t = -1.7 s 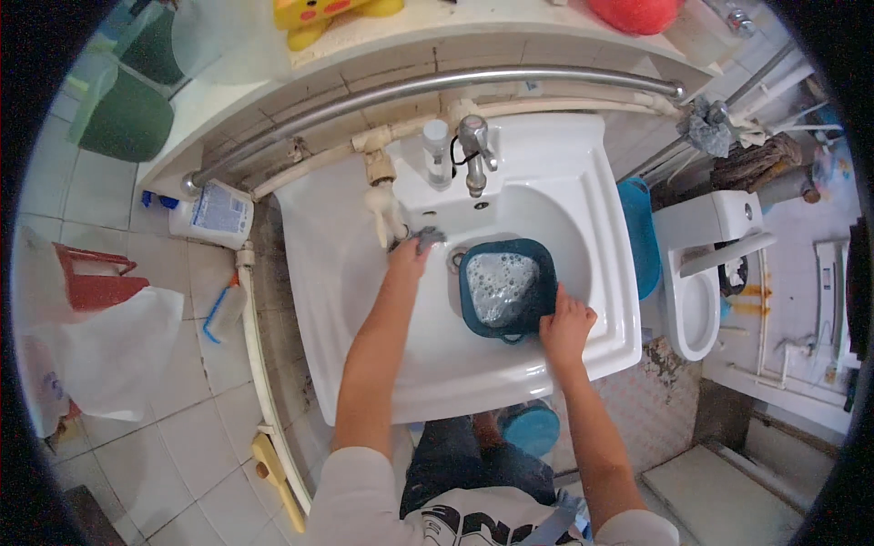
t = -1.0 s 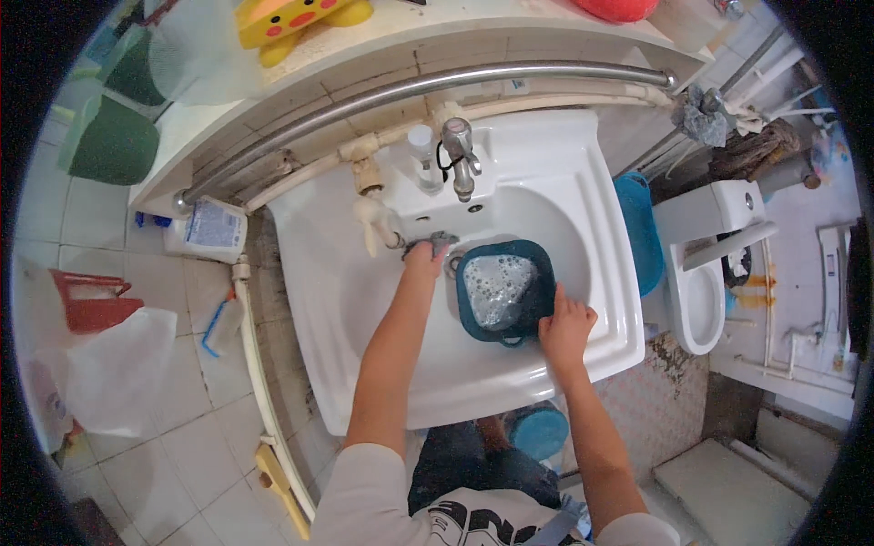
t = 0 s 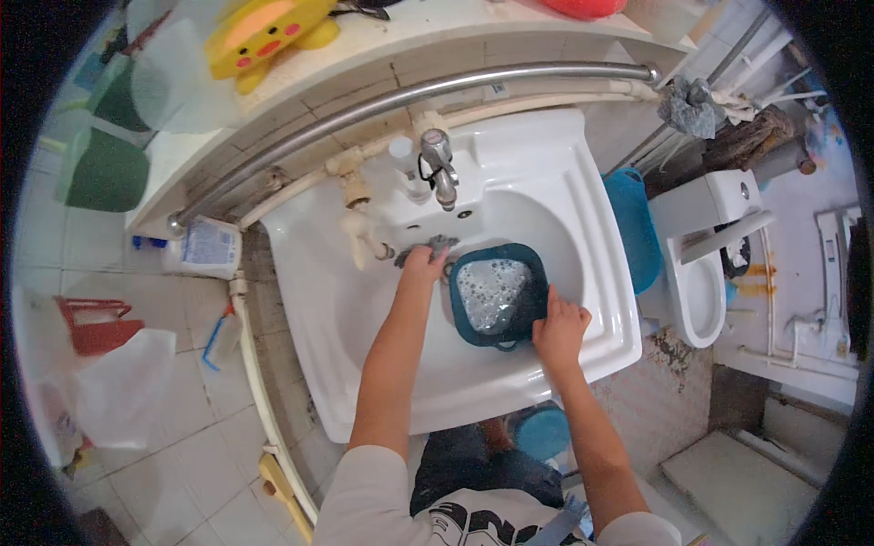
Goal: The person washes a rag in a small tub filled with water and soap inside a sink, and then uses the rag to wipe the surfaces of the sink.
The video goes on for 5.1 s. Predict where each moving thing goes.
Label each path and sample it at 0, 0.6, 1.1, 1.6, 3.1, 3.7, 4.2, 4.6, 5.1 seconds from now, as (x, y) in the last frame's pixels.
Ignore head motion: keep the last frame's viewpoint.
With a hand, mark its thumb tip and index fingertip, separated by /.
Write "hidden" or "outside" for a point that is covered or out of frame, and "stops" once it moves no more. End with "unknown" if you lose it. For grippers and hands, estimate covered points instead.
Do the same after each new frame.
grey rag: (437, 246) (441, 239) (449, 233) (451, 233) (451, 231) (450, 230) (438, 235) (384, 258) (412, 315)
small dark teal tub: (498, 295) (487, 298) (485, 294) (484, 295) (491, 295) (491, 296) (484, 296) (485, 295) (478, 292)
left hand: (443, 251)/(432, 251) (452, 245)/(435, 251) (459, 238)/(439, 246) (456, 244)/(441, 250) (464, 237)/(442, 236) (465, 239)/(443, 244) (445, 246)/(434, 247) (381, 269)/(372, 255) (403, 327)/(399, 319)
right hand: (544, 322)/(555, 287) (534, 323)/(544, 289) (530, 320)/(540, 284) (528, 321)/(540, 285) (535, 321)/(546, 285) (533, 323)/(544, 286) (531, 320)/(541, 284) stops

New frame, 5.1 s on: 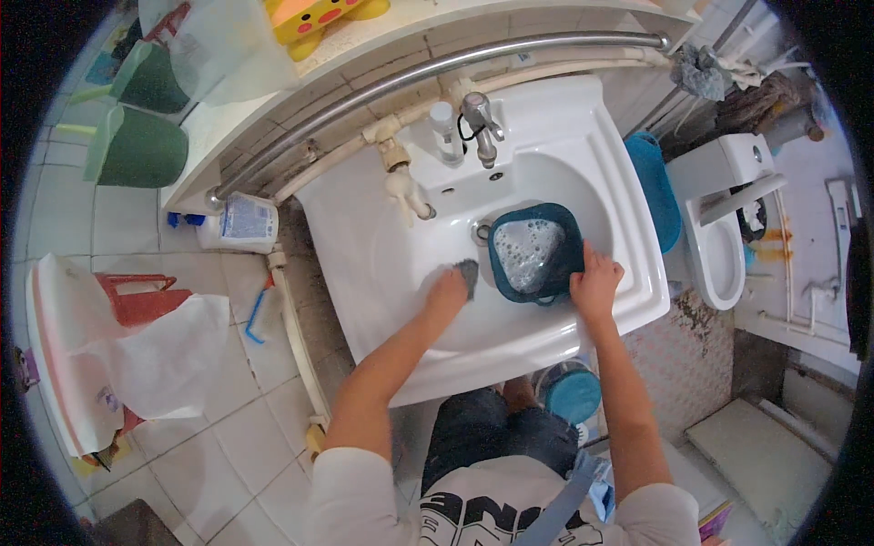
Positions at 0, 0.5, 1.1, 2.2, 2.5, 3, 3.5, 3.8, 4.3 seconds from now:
grey rag: (467, 276) (476, 281) (443, 243) (479, 294) (469, 306) (493, 315) (522, 264) (526, 249) (510, 255)
left hand: (458, 287)/(455, 279) (471, 289)/(468, 284) (436, 253)/(440, 231) (459, 295)/(460, 287) (457, 311)/(459, 305) (480, 326)/(485, 319) (510, 279)/(502, 270) (498, 257)/(491, 247) (496, 266)/(497, 256)
right hand: (579, 275)/(588, 241) (586, 276)/(597, 244) (591, 278)/(600, 246) (582, 273)/(591, 241) (585, 275)/(595, 242) (578, 273)/(587, 243) (529, 292)/(528, 277) (556, 268)/(553, 263) (521, 272)/(513, 249)

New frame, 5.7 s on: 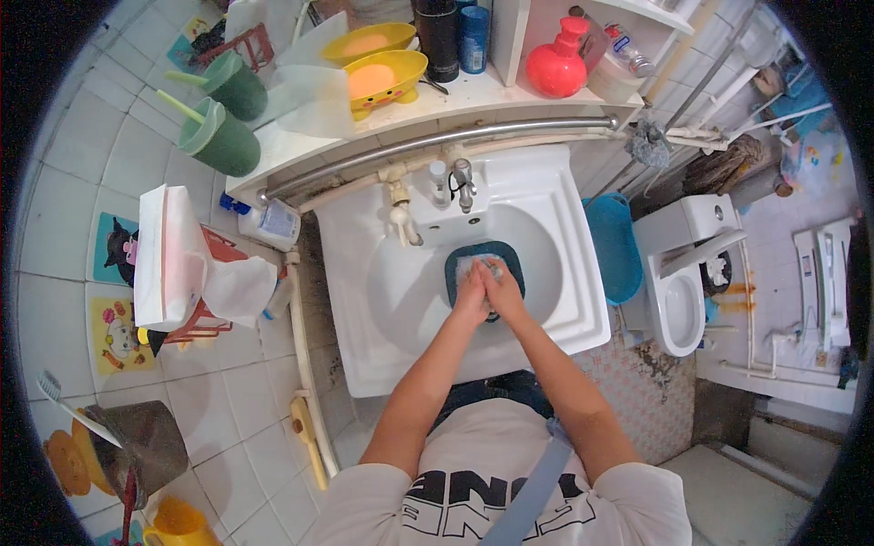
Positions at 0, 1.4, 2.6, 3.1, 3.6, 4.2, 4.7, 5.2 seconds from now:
grey rag: (488, 274) (467, 293) (473, 291) (484, 303) (499, 328) (560, 306) (547, 235) (559, 278)
left hand: (471, 258)/(489, 264) (445, 286)/(444, 282) (445, 274)/(445, 275) (463, 297)/(452, 273) (479, 315)/(478, 308) (550, 348)/(549, 316) (561, 359)/(556, 313) (558, 357)/(555, 312)
right hand: (478, 266)/(482, 265) (498, 270)/(481, 276) (499, 282)/(494, 283) (520, 302)/(520, 292) (521, 335)/(529, 332) (567, 312)/(598, 294) (557, 226)/(583, 211) (575, 274)/(590, 267)

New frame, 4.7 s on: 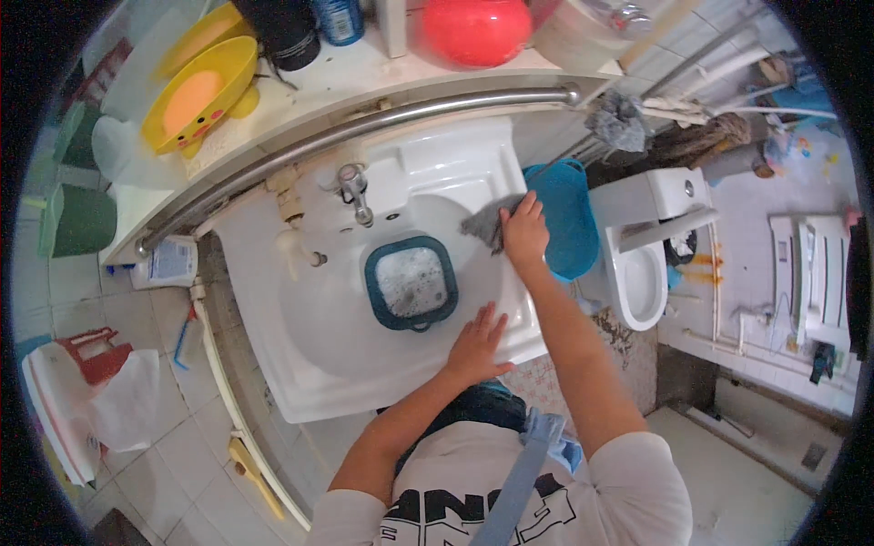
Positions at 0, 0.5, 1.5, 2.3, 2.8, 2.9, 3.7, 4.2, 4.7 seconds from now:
grey rag: (492, 222) (515, 285) (528, 387) (393, 383) (386, 357) (383, 359) (370, 391) (334, 389) (270, 344)
small dark teal tub: (411, 283) (411, 283) (411, 283) (411, 283) (402, 291) (390, 294) (312, 310) (323, 314) (320, 299)
left hand: (510, 365)/(502, 315) (506, 363)/(502, 314) (476, 370)/(486, 335) (392, 334)/(376, 308) (376, 306)/(371, 310) (363, 310)/(358, 312) (306, 341)/(301, 337) (313, 343)/(305, 335) (313, 335)/(306, 343)
right hand: (504, 213)/(537, 195) (525, 268)/(544, 258) (470, 377)/(480, 338) (428, 322)/(427, 314) (427, 326)/(430, 317) (420, 325)/(423, 317) (397, 327)/(397, 318) (374, 324)/(375, 321) (393, 295)/(386, 278)

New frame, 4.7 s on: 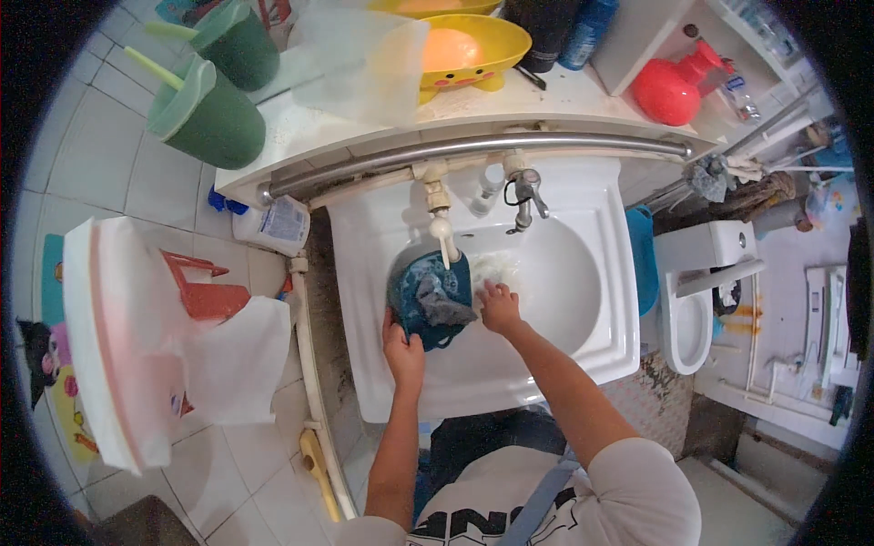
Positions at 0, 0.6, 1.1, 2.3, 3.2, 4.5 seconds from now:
grey rag: (442, 303) (442, 303) (442, 303) (483, 332) (468, 306) (459, 305)
small dark teal tub: (432, 298) (464, 296) (479, 281) (473, 289) stops
left hand: (410, 335)/(401, 342) (429, 322)/(419, 322) (481, 249)/(466, 226) (468, 300)/(463, 285) (441, 261)/(439, 258) (455, 291)/(457, 288)
right hand: (484, 309)/(479, 292) (494, 297)/(492, 290) (516, 295)/(515, 283) (492, 285)/(489, 282) (503, 259)/(498, 255) (465, 304)/(466, 298)

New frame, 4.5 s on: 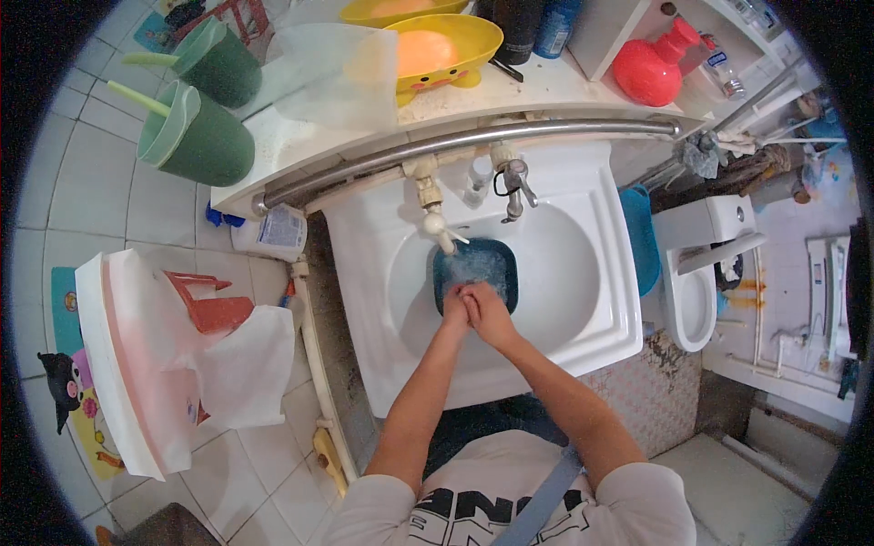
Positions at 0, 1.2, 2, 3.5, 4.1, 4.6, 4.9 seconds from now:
grey rag: (466, 296) (484, 294) (481, 292) (520, 286) (573, 307) (610, 323) (623, 337)
left hand: (464, 282)/(466, 279) (454, 269)/(467, 268) (466, 286)/(460, 284) (492, 264)/(513, 268) (514, 267)/(523, 280) (580, 306)/(571, 300) (601, 310)/(592, 306)
right hand: (473, 295)/(474, 289) (490, 288)/(486, 287) (488, 302)/(478, 290) (505, 282)/(520, 264) (528, 285)/(516, 288) (628, 315)/(622, 315) (621, 327)/(621, 315)

